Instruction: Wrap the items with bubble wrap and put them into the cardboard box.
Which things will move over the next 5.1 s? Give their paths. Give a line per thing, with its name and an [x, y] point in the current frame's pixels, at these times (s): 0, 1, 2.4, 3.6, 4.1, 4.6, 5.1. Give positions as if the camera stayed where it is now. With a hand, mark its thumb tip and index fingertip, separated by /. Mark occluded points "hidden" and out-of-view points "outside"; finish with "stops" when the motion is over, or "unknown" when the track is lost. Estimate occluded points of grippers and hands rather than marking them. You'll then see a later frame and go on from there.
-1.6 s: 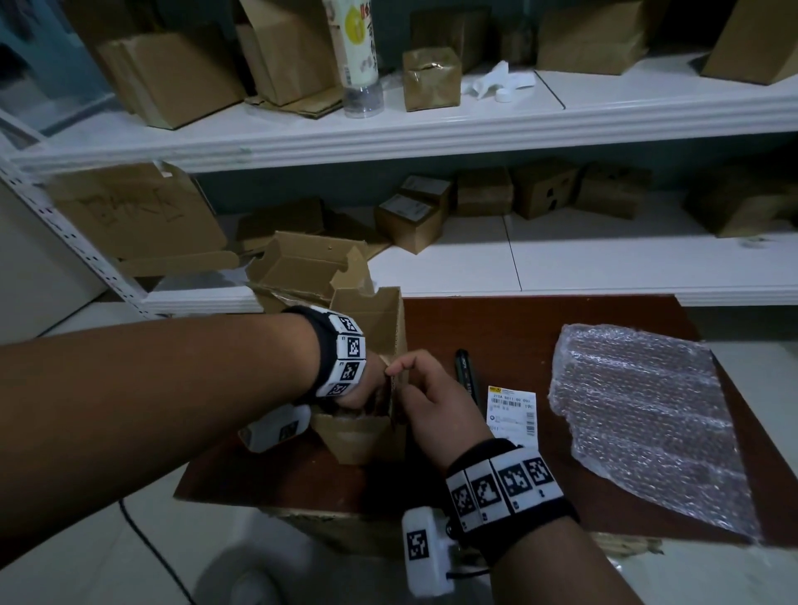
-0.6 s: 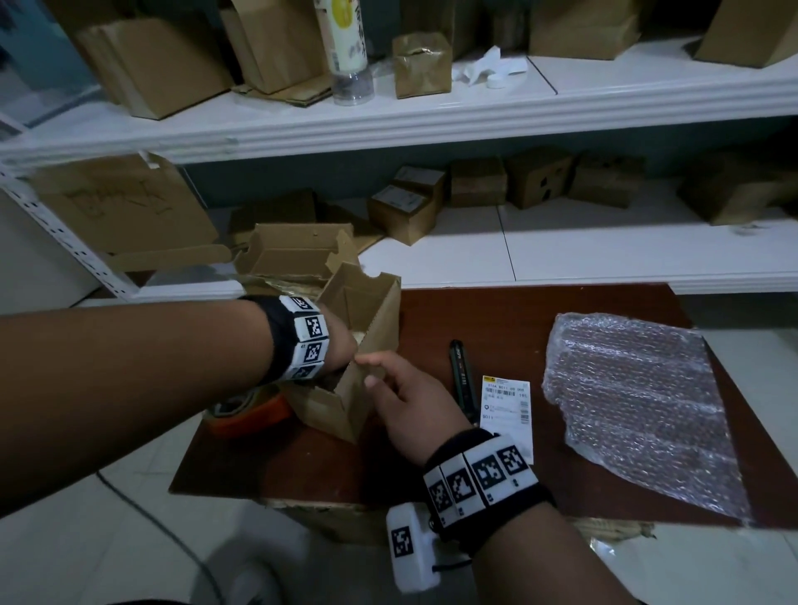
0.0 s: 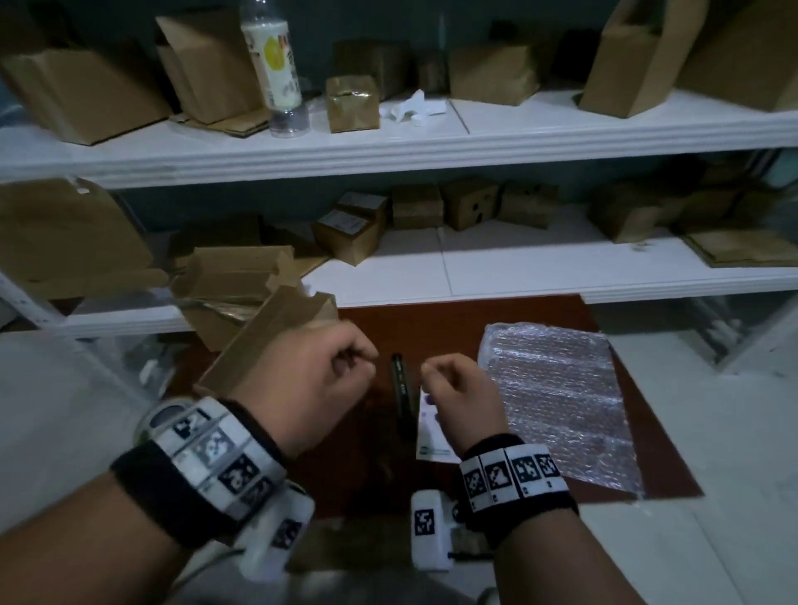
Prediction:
small cardboard box: [266, 339] [266, 339] [266, 339] [278, 407] [257, 420] [242, 412] [257, 400]
bubble wrap sheet: [561, 399] [517, 387] [365, 447] [314, 315] [291, 386] [302, 394] [276, 377]
left hand: [368, 366]/[374, 363] [445, 438]/[425, 412] [337, 433]/[327, 389] [239, 438]/[250, 422] [219, 451]/[226, 440] [220, 443]/[230, 431] [224, 446]/[240, 428]
right hand: [424, 364]/[424, 369] [514, 390]/[513, 403] [391, 417]/[403, 389] [334, 308]/[341, 294] [300, 383]/[304, 364] [315, 386]/[320, 372] [296, 363]/[306, 318]

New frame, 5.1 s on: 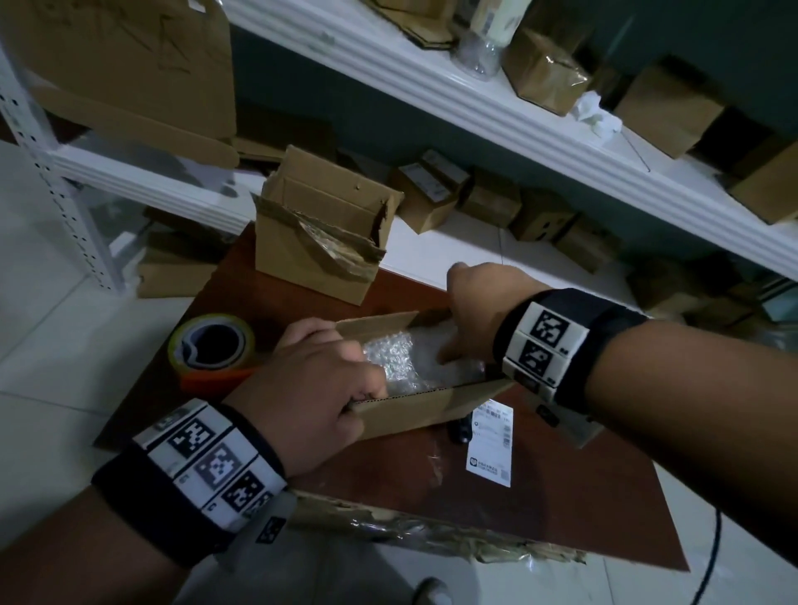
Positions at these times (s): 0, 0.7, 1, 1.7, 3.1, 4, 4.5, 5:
small cardboard box: [409, 387] [401, 389] [402, 387] [403, 388] [458, 393] [469, 393] [462, 392] [471, 400]
bubble wrap sheet: [411, 359] [406, 372] [404, 371] [404, 377] [431, 377] stops
left hand: [351, 423]/[372, 408] [376, 434]/[398, 423] [374, 437]/[398, 419] [368, 438]/[403, 419] [396, 435]/[415, 411] [479, 470]/[481, 388] [439, 459]/[441, 396] [452, 450]/[444, 384]
right hand: [439, 352]/[467, 308] [426, 389]/[426, 376] [424, 391]/[423, 380] [426, 377]/[410, 370] [559, 339]/[547, 342] [497, 398]/[486, 382] [488, 405]/[476, 382] [511, 418]/[481, 381]

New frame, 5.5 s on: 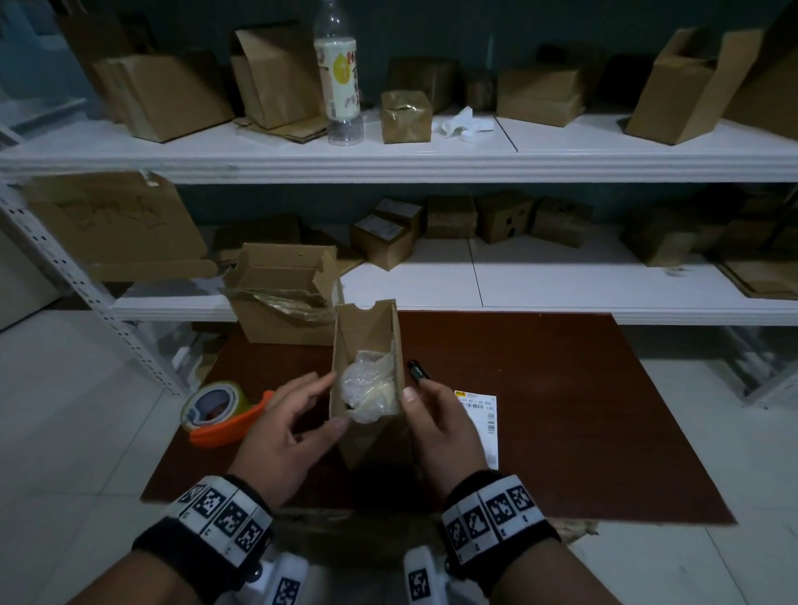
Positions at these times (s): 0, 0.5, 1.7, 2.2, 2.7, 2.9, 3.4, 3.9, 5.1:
small cardboard box: [369, 387] [374, 383] [376, 382] [386, 384] [383, 382] [387, 380] [380, 422] [382, 421] [389, 425]
left hand: [347, 416]/[339, 371] [349, 401]/[347, 386] [350, 404]/[372, 405] [372, 416]/[365, 414] [372, 416]/[347, 369] [395, 425]/[358, 378] [326, 386]/[323, 351] [320, 400]/[334, 366] [356, 412]/[345, 383]
right hand: [402, 391]/[408, 381] [379, 410]/[398, 376] [407, 378]/[403, 380] [421, 381]/[414, 415] [389, 399]/[396, 381] [407, 409]/[402, 381] [420, 388]/[411, 398] [423, 376]/[420, 385] [459, 349]/[424, 362]

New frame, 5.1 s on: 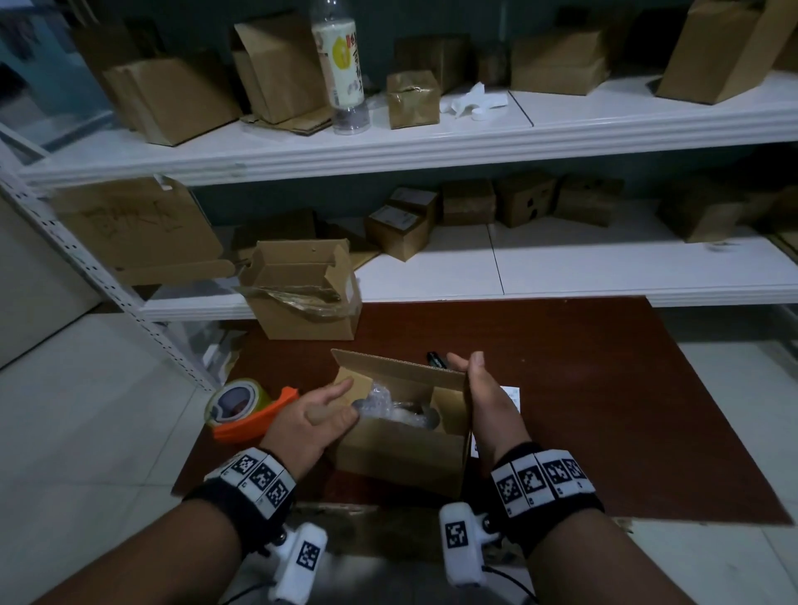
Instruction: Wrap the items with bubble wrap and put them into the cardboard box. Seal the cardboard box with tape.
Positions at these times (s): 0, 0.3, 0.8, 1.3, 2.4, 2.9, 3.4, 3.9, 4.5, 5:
small cardboard box: [401, 422] [398, 427] [390, 434] [386, 427] [360, 425] [342, 427] stops
orange tape dispenser: [246, 410] [246, 410] [246, 410] [246, 410] [246, 410] [247, 409] [250, 399] [160, 357] [230, 430] [191, 493]
left hand: [366, 409]/[357, 379] [361, 407]/[313, 352] [365, 410]/[358, 372] [351, 387]/[344, 368] [313, 384]/[307, 385] [238, 409]/[229, 394] [243, 407]/[233, 395] [159, 372]/[126, 345] [247, 503]/[237, 427] [143, 395]/[219, 412]
right hand: [472, 342]/[438, 355] [425, 392]/[445, 355] [428, 407]/[413, 385] [423, 399]/[441, 362] [404, 391]/[418, 354] [400, 372]/[397, 371] [416, 352]/[412, 339] [410, 318]/[398, 328] [217, 425]/[263, 368] [174, 435]/[235, 395]

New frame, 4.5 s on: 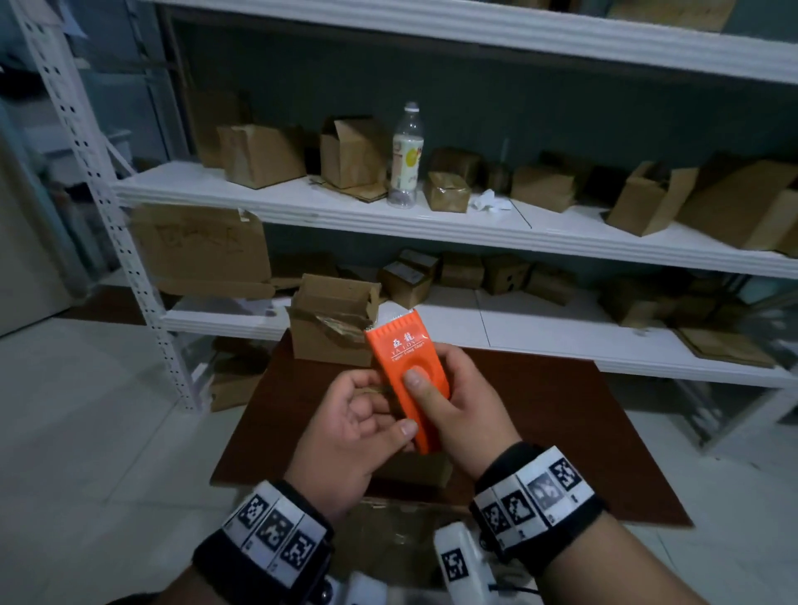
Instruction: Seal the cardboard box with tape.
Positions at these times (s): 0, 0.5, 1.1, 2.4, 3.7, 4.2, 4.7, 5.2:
small cardboard box: [418, 467] [418, 467] [418, 467] [418, 467] [358, 377] [375, 379] [377, 377] [375, 384]
orange tape dispenser: [409, 378] [422, 395] [417, 404] [448, 402] [471, 400] [483, 406] [481, 412] [460, 426]
left hand: [413, 423]/[389, 385] [365, 351]/[384, 373] [352, 347]/[367, 372] [295, 365]/[298, 392] [332, 362]/[338, 375] [353, 362]/[355, 370] [353, 365]/[349, 383] [344, 357]/[344, 375]
right hand: [405, 373]/[416, 349] [422, 363]/[416, 358] [410, 380]/[410, 377] [430, 381]/[436, 380] [449, 374]/[459, 370] [466, 378]/[470, 377] [468, 379]/[466, 386] [436, 393]/[438, 394]

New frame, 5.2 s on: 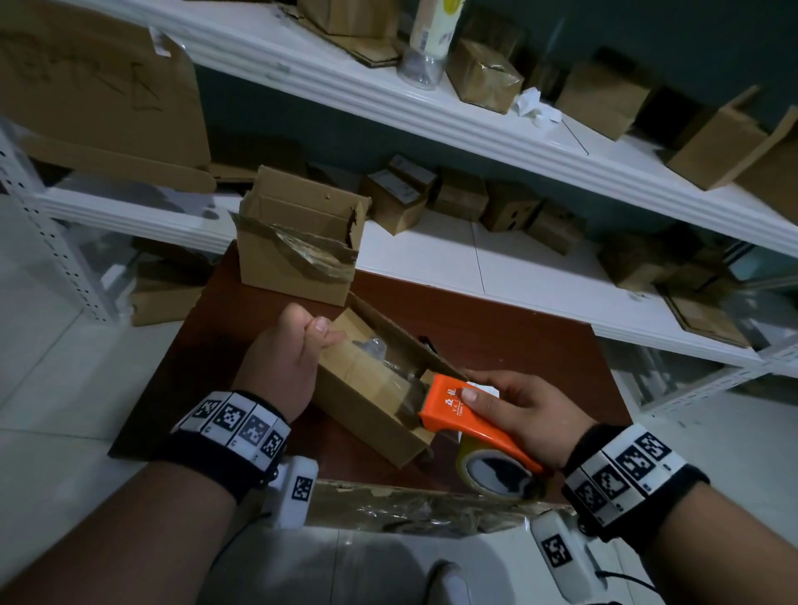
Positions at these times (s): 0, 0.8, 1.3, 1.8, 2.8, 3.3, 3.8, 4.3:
small cardboard box: [380, 380] [368, 396] [369, 399] [366, 404] [379, 383] [372, 374] stops
orange tape dispenser: [483, 432] [463, 433] [461, 421] [456, 413] [448, 366] [444, 359] [449, 371] [462, 367]
left hand: [321, 311]/[319, 337] [312, 306]/[309, 330] [300, 307]/[302, 331] [274, 324]/[288, 349] [280, 367]/[296, 380] [287, 379]/[306, 389] [271, 341]/[291, 354] [279, 327]/[295, 342]
right hand: [461, 389]/[452, 377] [443, 382]/[456, 426] [441, 367]/[463, 412] [429, 369]/[466, 405] [422, 346]/[464, 353] [419, 340]/[454, 350] [434, 355]/[447, 357] [441, 324]/[448, 352]

